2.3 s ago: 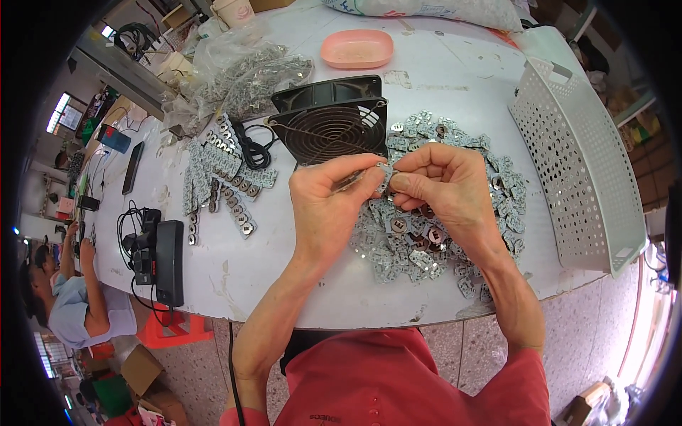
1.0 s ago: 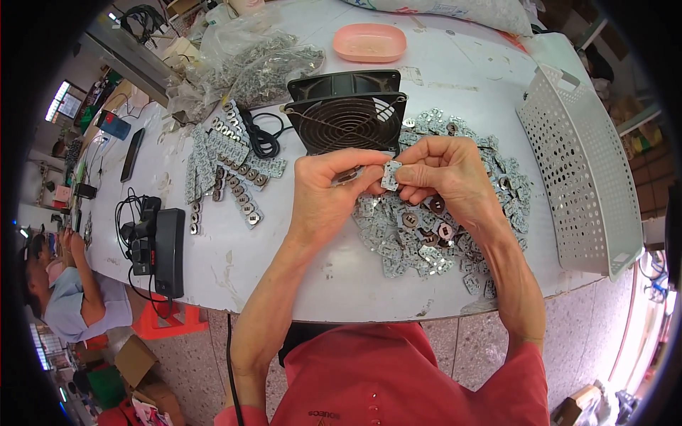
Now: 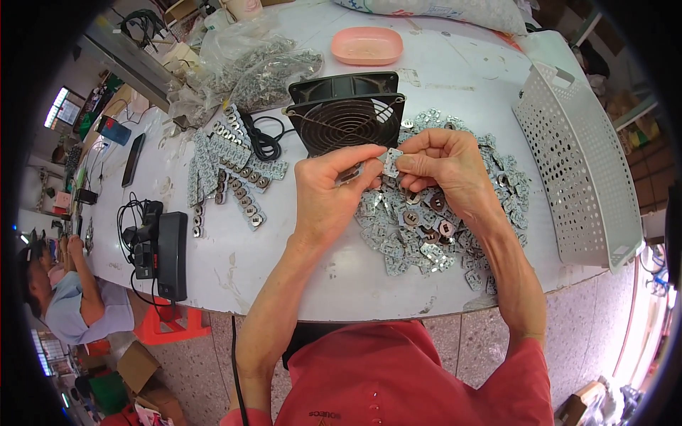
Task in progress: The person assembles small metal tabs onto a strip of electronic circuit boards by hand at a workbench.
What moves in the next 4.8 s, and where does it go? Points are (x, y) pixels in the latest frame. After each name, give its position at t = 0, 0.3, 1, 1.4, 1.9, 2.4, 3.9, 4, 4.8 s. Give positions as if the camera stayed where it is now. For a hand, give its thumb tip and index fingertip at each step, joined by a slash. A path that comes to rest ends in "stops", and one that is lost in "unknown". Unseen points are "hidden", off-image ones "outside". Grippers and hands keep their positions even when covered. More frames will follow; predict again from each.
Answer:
short grey circuit board strip: (379, 166) (384, 172) (374, 152) (365, 149) (367, 169) (386, 174) (394, 178) (395, 178) (398, 172)
small round metal disc: hidden hidden (472, 133) (439, 149) (413, 162) hidden hidden hidden hidden
left hand: (378, 167)/(382, 152) (386, 176)/(388, 158) (412, 150)/(409, 148) (412, 146)/(412, 142) (394, 152)/(412, 137) (388, 150)/(423, 143) (387, 174)/(388, 161) (387, 174)/(389, 161) (387, 171)/(395, 154)
right hand: (402, 160)/(399, 157) (408, 162)/(407, 158) (475, 133)/(471, 133) (446, 144)/(445, 144) (421, 163)/(420, 160) (410, 179)/(406, 171) (413, 179)/(410, 172) (413, 179)/(411, 172) (415, 169)/(414, 166)

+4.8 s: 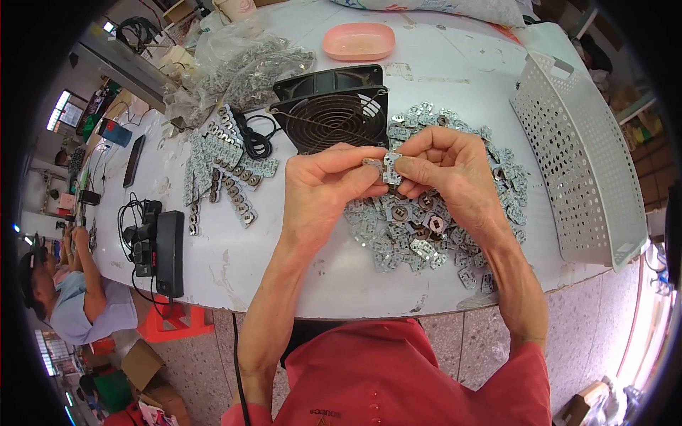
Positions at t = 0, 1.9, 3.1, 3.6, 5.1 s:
short grey circuit board strip: (385, 167) (381, 162) (410, 166) (379, 163) (385, 174)
left hand: (373, 166)/(382, 149) (370, 159)/(373, 145) (397, 175)/(394, 167) (388, 169)/(392, 147) (371, 172)/(381, 153)

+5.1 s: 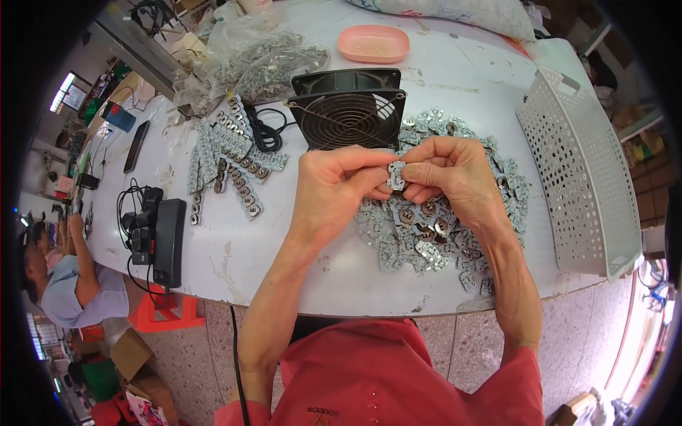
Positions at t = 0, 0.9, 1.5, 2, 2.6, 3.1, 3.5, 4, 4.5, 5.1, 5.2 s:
short grey circuit board strip: (395, 176) (385, 163) (397, 162) (399, 160) hidden hidden hidden hidden hidden hidden hidden
long grey circuit board strip: hidden hidden hidden hidden hidden hidden hidden (203, 152) (207, 161) (162, 221) (173, 224)
small round metal disc: hidden hidden hidden (446, 140) (472, 114) (470, 116) (366, 185) (388, 177) (397, 176) stops
left hand: (382, 173)/(393, 155) (376, 163)/(381, 148) (389, 177)/(390, 152) (393, 177)/(399, 143) (393, 293)/(410, 276) (268, 363)/(280, 353) (180, 320)/(178, 309) (223, 151)/(203, 136) (213, 180)/(205, 157) (171, 238)/(157, 205) (174, 247)/(159, 212)
right hand: (407, 168)/(404, 165) (399, 157)/(396, 157) (411, 156)/(408, 154) (452, 134)/(448, 137) (477, 113)/(473, 113) (473, 117)/(473, 115) (386, 195)/(384, 189) (407, 180)/(408, 176) (410, 179)/(409, 173) (407, 181)/(407, 178) (406, 182)/(406, 178)

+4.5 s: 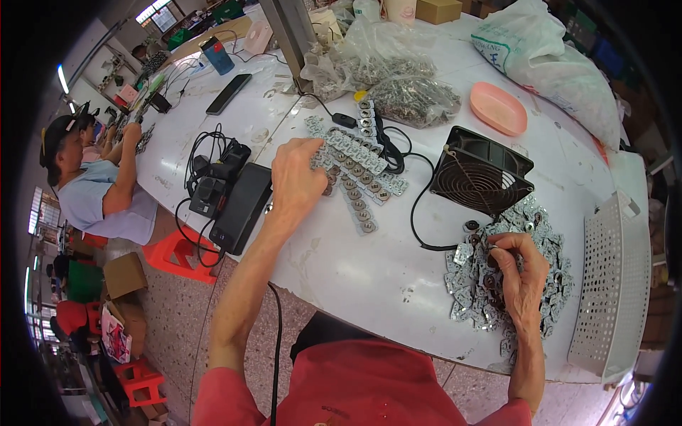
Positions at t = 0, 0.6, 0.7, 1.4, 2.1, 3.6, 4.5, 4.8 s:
long grey circuit board strip: (318, 147) (258, 187) (270, 196) (452, 273) (441, 251) (436, 237) (442, 241) (442, 245)
small round metal disc: (491, 245) (491, 248) (491, 249) (467, 267) (483, 253) (476, 256) (478, 258) hidden
left hand: (316, 168)/(316, 142) (262, 209)/(262, 169) (263, 219)/(263, 178) (411, 284)/(454, 263) (376, 361)/(386, 356) (451, 242)/(453, 232) (455, 249)/(458, 239) (450, 248)/(458, 242)
right hand: (500, 251)/(502, 247) (500, 254)/(501, 250) (499, 254)/(500, 250) (470, 273)/(470, 267) (484, 258)/(485, 252) (479, 259)/(478, 255) stops

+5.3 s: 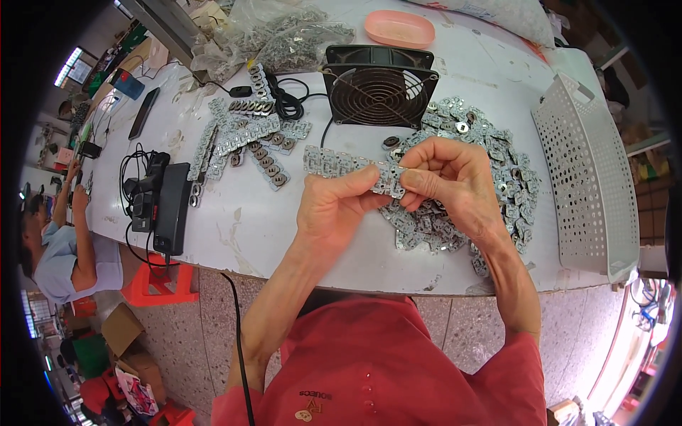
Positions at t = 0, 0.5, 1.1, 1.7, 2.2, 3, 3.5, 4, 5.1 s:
long grey circuit board strip: (354, 170) (359, 172) (354, 171) (351, 152) (351, 143) (358, 146) (359, 154) (343, 144) (355, 143)
small round metal disc: hidden hidden hidden hidden hidden hidden hidden (463, 141) (411, 150)
left hand: (369, 170)/(377, 157) (373, 167)/(387, 163) (375, 171)/(386, 165) (384, 152)/(385, 147) (382, 145)/(381, 141) (385, 143)/(383, 143) (388, 158)/(388, 155) (378, 145)/(377, 143) (382, 144)/(384, 139)
right hand: (404, 175)/(404, 173) (408, 171)/(407, 169) (411, 166)/(409, 165) (406, 152)/(407, 151) (402, 150)/(402, 151) (412, 151)/(410, 151) (414, 159)/(412, 156) (475, 143)/(469, 136) (419, 153)/(418, 143)

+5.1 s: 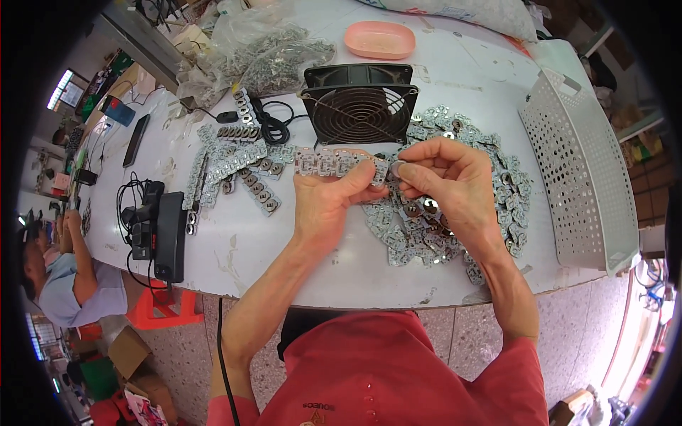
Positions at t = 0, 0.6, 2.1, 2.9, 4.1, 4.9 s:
long grey circuit board strip: (341, 165) (345, 172) (352, 177) (350, 179) (347, 182) (354, 180)
small round metal disc: (396, 167) (389, 182) hidden hidden hidden hidden
left hand: (367, 164)/(370, 159) (371, 171)/(377, 166) (366, 177)/(367, 166) (369, 175)/(371, 166) stops
right hand: (405, 170)/(403, 159) (396, 182)/(392, 170) (398, 179)/(392, 171) (392, 180)/(390, 173) stops

